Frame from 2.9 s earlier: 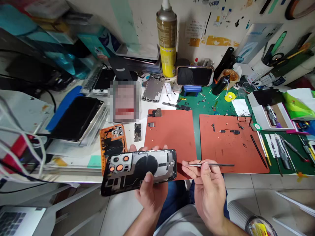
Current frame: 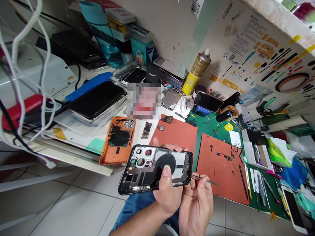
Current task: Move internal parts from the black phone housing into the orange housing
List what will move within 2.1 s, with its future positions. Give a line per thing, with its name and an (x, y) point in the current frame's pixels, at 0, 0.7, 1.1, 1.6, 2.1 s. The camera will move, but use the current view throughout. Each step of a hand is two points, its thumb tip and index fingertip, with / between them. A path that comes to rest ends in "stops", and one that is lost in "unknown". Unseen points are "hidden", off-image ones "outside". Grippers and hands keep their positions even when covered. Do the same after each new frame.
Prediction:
black phone housing: (157, 169) (157, 166) (157, 159) (150, 159) (135, 169)
metal tweezers: (205, 180) (219, 191) (212, 183) (211, 179) (197, 150)
left hand: (168, 162)/(158, 141) (162, 165)/(161, 143) (160, 154)/(164, 136) (155, 154)/(152, 138) (139, 163)/(140, 149)
right hand: (204, 177)/(199, 178) (201, 181)/(203, 177) (198, 177)/(199, 175) (200, 173)/(200, 169) (190, 147)/(185, 147)

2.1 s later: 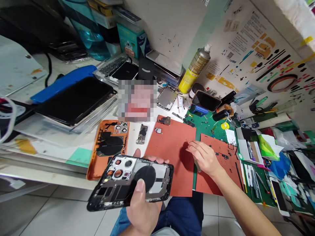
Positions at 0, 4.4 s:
metal tweezers: (198, 153) (190, 203)
right hand: (190, 150)/(185, 150) (176, 196)/(173, 189)

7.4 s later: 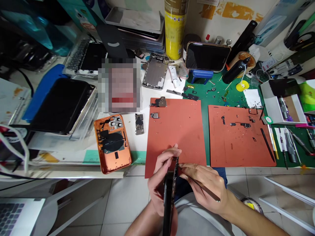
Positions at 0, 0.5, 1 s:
metal tweezers: (200, 186) (204, 176) (205, 171)
right hand: (187, 178)/(178, 174) (187, 172)/(181, 171) (188, 168)/(183, 168)

